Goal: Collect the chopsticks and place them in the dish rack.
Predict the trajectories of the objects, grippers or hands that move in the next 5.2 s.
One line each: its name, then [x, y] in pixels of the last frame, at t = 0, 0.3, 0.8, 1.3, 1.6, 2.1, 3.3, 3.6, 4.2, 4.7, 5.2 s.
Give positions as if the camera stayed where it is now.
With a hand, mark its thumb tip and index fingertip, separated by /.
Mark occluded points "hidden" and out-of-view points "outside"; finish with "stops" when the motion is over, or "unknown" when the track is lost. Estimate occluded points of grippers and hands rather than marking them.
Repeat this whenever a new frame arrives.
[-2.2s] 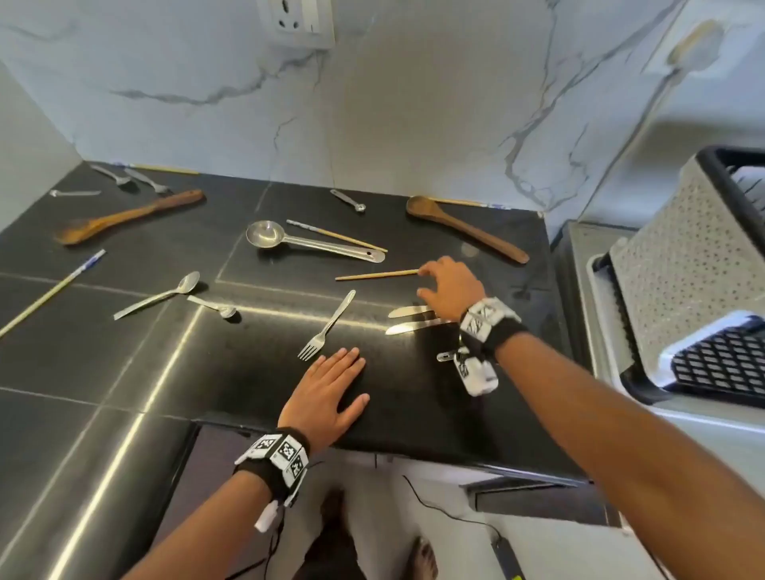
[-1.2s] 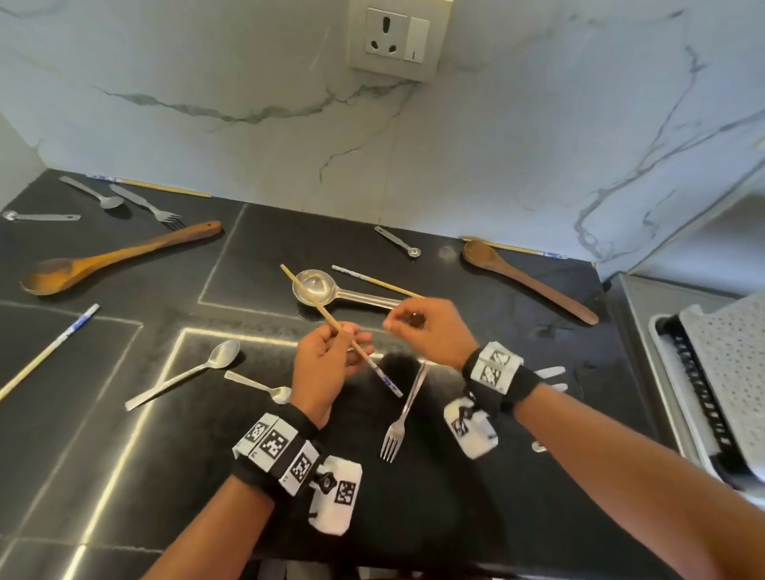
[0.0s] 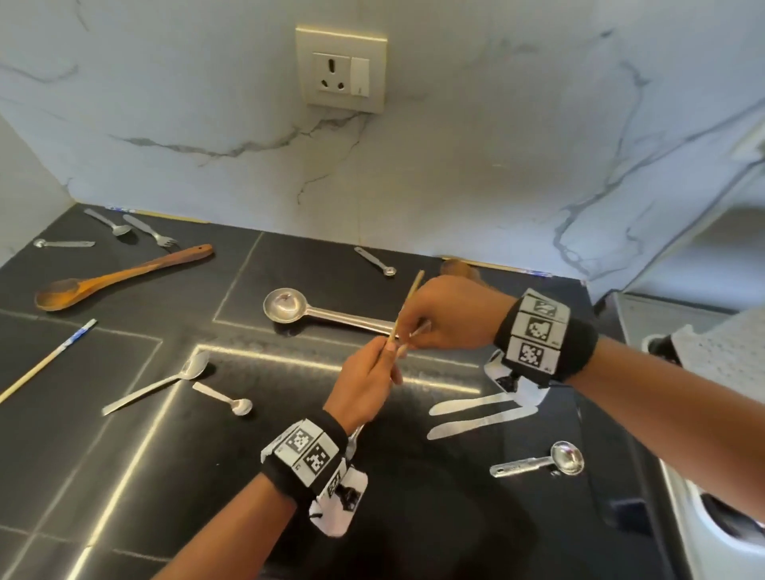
wooden chopstick with blue-patterned end: [400, 321] [414, 306] [395, 319] [384, 326] [381, 343] [289, 369] outside [28, 409] [23, 373] [30, 357] [55, 334]
wooden chopstick with blue-patterned end: [406, 309] [420, 312] [390, 321] [380, 329] [379, 344] [295, 367] outside [56, 405] [46, 374] [55, 358] [77, 338]
wooden chopstick with blue-patterned end: [496, 265] [496, 265] [496, 265] [507, 279] [507, 269] [299, 369] outside [34, 401] [29, 365] [38, 349] [62, 328]
wooden chopstick with blue-patterned end: [44, 364] [44, 364] [44, 364] [44, 364] [44, 364] [44, 364] [40, 369] [54, 382] [47, 362] [53, 345] [76, 325]
wooden chopstick with blue-patterned end: [158, 214] [158, 214] [158, 214] [158, 214] [158, 214] [158, 214] [158, 214] [158, 214] [158, 214] [179, 221] [169, 224]
left hand: [393, 344]/[404, 359] [402, 324]/[419, 346] [404, 315]/[416, 317] [400, 323]/[407, 323] [394, 329]/[402, 329] [304, 360]/[315, 355] outside [46, 387]/[46, 385] [51, 360]/[41, 347] [51, 343]/[52, 331] [77, 322]/[77, 311]
right hand: [405, 345]/[401, 341] [430, 303]/[422, 289] [519, 284]/[513, 265] [529, 286]/[533, 288] [535, 289]/[531, 285] [336, 397]/[330, 385] [71, 357]/[77, 361] [72, 388]/[65, 386] [187, 234]/[177, 224] [230, 236]/[231, 231] [214, 233]/[220, 233]

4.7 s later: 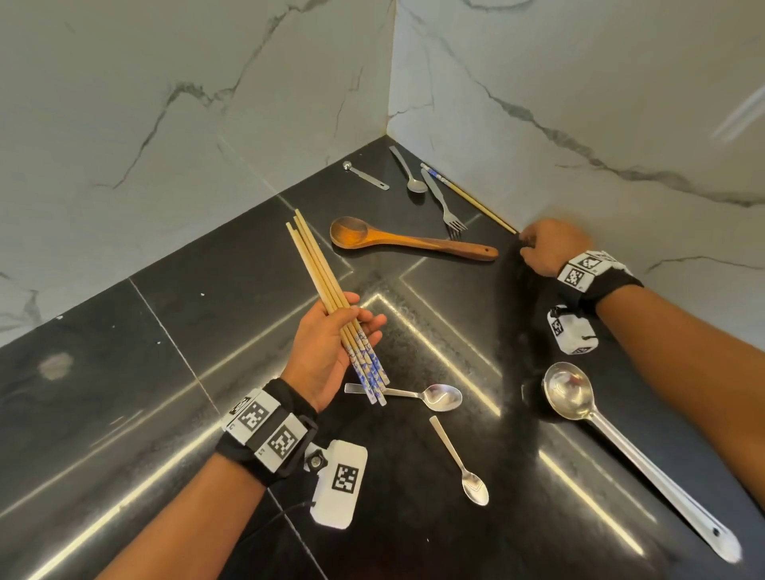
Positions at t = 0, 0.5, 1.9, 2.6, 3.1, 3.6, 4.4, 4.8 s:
wooden chopstick with blue-patterned end: [331, 313] [359, 302] [400, 324] [534, 474] outside hidden hidden hidden
wooden chopstick with blue-patterned end: [336, 312] [362, 301] [405, 323] [539, 475] outside hidden hidden hidden
wooden chopstick with blue-patterned end: [339, 309] [365, 298] [406, 315] [542, 469] outside hidden hidden hidden
wooden chopstick with blue-patterned end: [343, 300] [370, 289] [415, 314] [552, 477] outside hidden hidden hidden
wooden chopstick with blue-patterned end: [470, 199] [457, 196] [542, 321] [544, 452] outside hidden hidden hidden
left hand: [352, 310]/[358, 298] [380, 300]/[387, 289] [418, 330]/[433, 318] [550, 466]/[569, 469] outside unknown
right hand: [522, 249]/[522, 241] [504, 235]/[508, 236] [615, 240]/[607, 241] [558, 375]/[561, 377] outside unknown

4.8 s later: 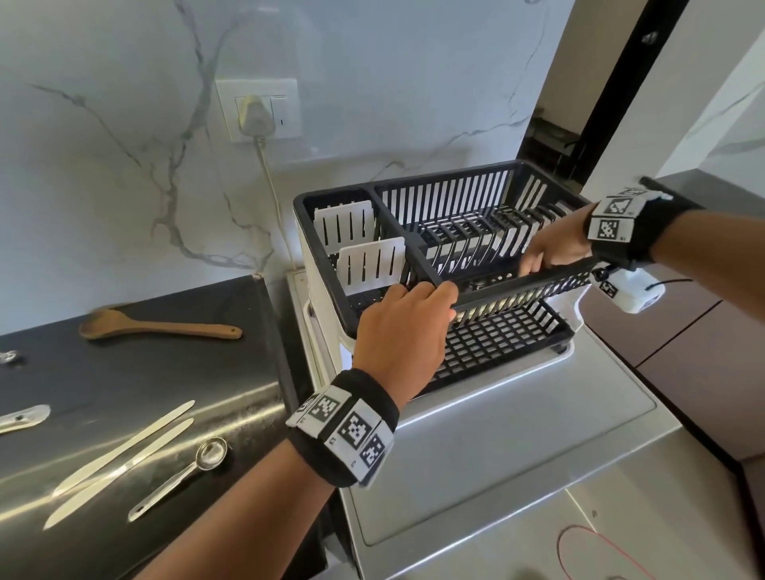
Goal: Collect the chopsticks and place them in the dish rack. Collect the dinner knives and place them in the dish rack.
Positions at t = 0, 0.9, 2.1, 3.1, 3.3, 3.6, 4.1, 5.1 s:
steel dinner knife: [119, 472] [119, 472] [133, 470] [4, 514] outside outside [0, 541] [3, 537]
steel dinner knife: [124, 447] [124, 447] [124, 447] [124, 447] [124, 447] [151, 431] [151, 441] [36, 445]
left hand: [446, 308]/[445, 305] [367, 335]/[375, 309] [10, 572]/[16, 519] outside outside outside outside outside
right hand: [558, 257]/[527, 278] [431, 249]/[433, 246] [157, 449]/[152, 448] outside [47, 488]/[63, 475] [180, 420]/[173, 404] [182, 418]/[175, 409] outside

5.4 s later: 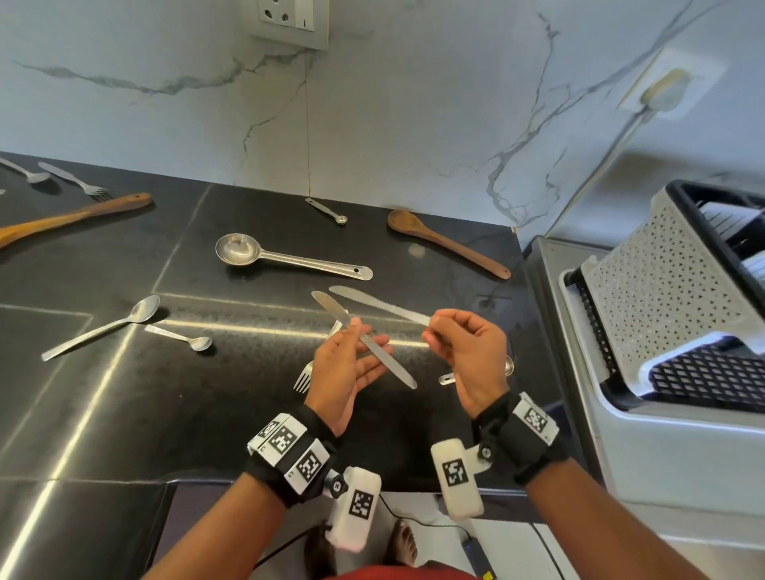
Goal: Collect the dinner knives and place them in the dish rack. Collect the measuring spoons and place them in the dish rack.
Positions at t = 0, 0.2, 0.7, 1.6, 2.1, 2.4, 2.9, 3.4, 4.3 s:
steel dinner knife: [365, 340] [364, 328] [367, 324] [544, 283] [739, 293] [696, 296] outside outside hidden
steel dinner knife: [388, 309] [383, 327] [373, 318] [565, 285] [763, 294] [713, 296] outside outside hidden
medium steel measuring spoon: [460, 375] [460, 375] [460, 375] [460, 375] [460, 375] [460, 375] [472, 372] [482, 369] [293, 343]
left hand: [355, 321]/[375, 329] [362, 319]/[377, 322] [368, 317]/[375, 313] [616, 305]/[608, 310] outside outside [637, 355]/[635, 333] [402, 408]/[397, 370] [294, 350]/[304, 343]
right hand: [434, 319]/[435, 315] [415, 345]/[415, 335] [413, 345]/[399, 325] [662, 318]/[647, 306] outside outside outside/[761, 298] [503, 362]/[503, 347] [359, 277]/[353, 275]

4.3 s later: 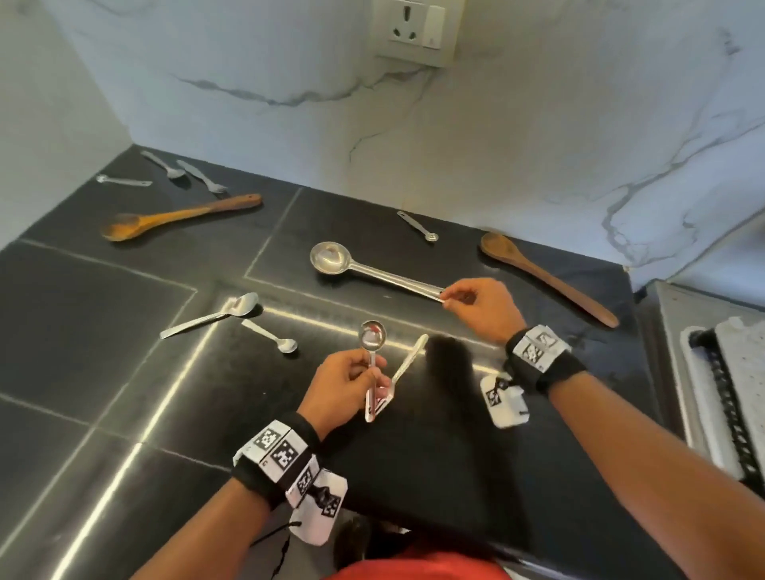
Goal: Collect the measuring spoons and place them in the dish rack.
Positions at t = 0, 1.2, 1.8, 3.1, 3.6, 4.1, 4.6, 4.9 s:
medium steel measuring spoon: [372, 365] [224, 319] [200, 290] [262, 248] [263, 243] [282, 284] [346, 347] [386, 358]
small steel measuring spoon: [418, 226] [243, 326] [202, 300] [261, 246] [263, 241] [285, 276] [349, 343] [389, 356]
tiny steel measuring spoon: [124, 181] [124, 181] [124, 181] [130, 186] [102, 172] [283, 276] [348, 341] [391, 354]
left hand: [372, 372]/[383, 366] [219, 331]/[235, 325] [188, 296]/[209, 296] [100, 199]/[108, 192] [75, 182]/[83, 177] [226, 265]/[231, 259] [314, 337]/[321, 326] [342, 351]/[349, 336]
right hand: [446, 305]/[440, 302] [255, 290]/[244, 295] [196, 264]/[187, 264] [250, 230]/[233, 241] [251, 223]/[236, 233] [252, 261]/[242, 254] [318, 321]/[296, 321] [354, 345]/[322, 337]

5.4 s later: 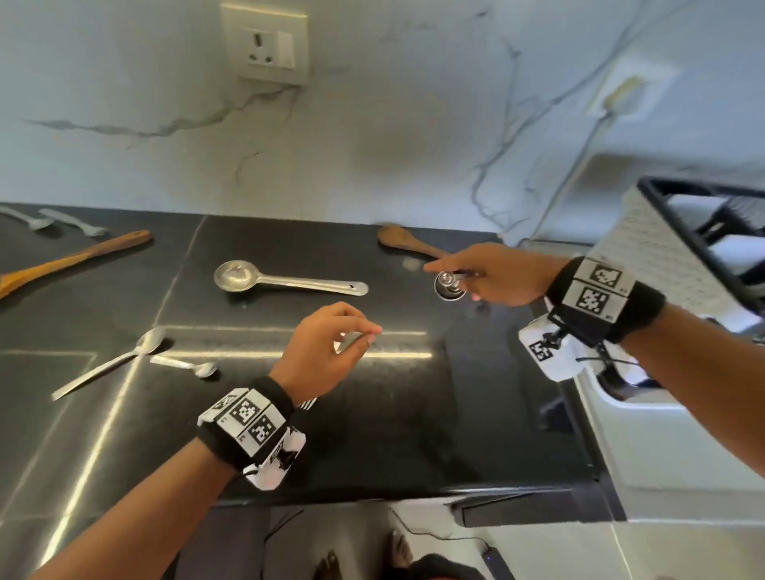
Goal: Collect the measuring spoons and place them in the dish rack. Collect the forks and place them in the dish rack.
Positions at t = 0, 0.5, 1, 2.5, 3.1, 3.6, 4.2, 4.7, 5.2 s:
medium steel measuring spoon: [451, 285] [761, 202] [716, 233] hidden hidden hidden hidden hidden hidden
small steel measuring spoon: [451, 282] outside [716, 231] hidden hidden hidden hidden hidden hidden
tiny steel measuring spoon: [451, 280] outside outside hidden hidden hidden hidden hidden hidden
steel fork: [336, 354] [336, 354] [336, 354] hidden [324, 371] [333, 371] [310, 359] [115, 344] [9, 309]
left hand: [373, 336]/[382, 333] [607, 285]/[620, 283] [745, 316]/[746, 282] [526, 316]/[519, 302] [293, 416]/[283, 363] [266, 400]/[261, 362] [228, 415]/[228, 383] [121, 336]/[137, 337] [4, 296]/[27, 297]
right hand: [470, 279]/[426, 268] outside/[722, 181] [743, 226]/[691, 237] [586, 197]/[563, 193] [349, 350]/[330, 341] [361, 366]/[357, 359] [336, 374]/[342, 369] [138, 366]/[136, 369] [88, 223]/[104, 222]

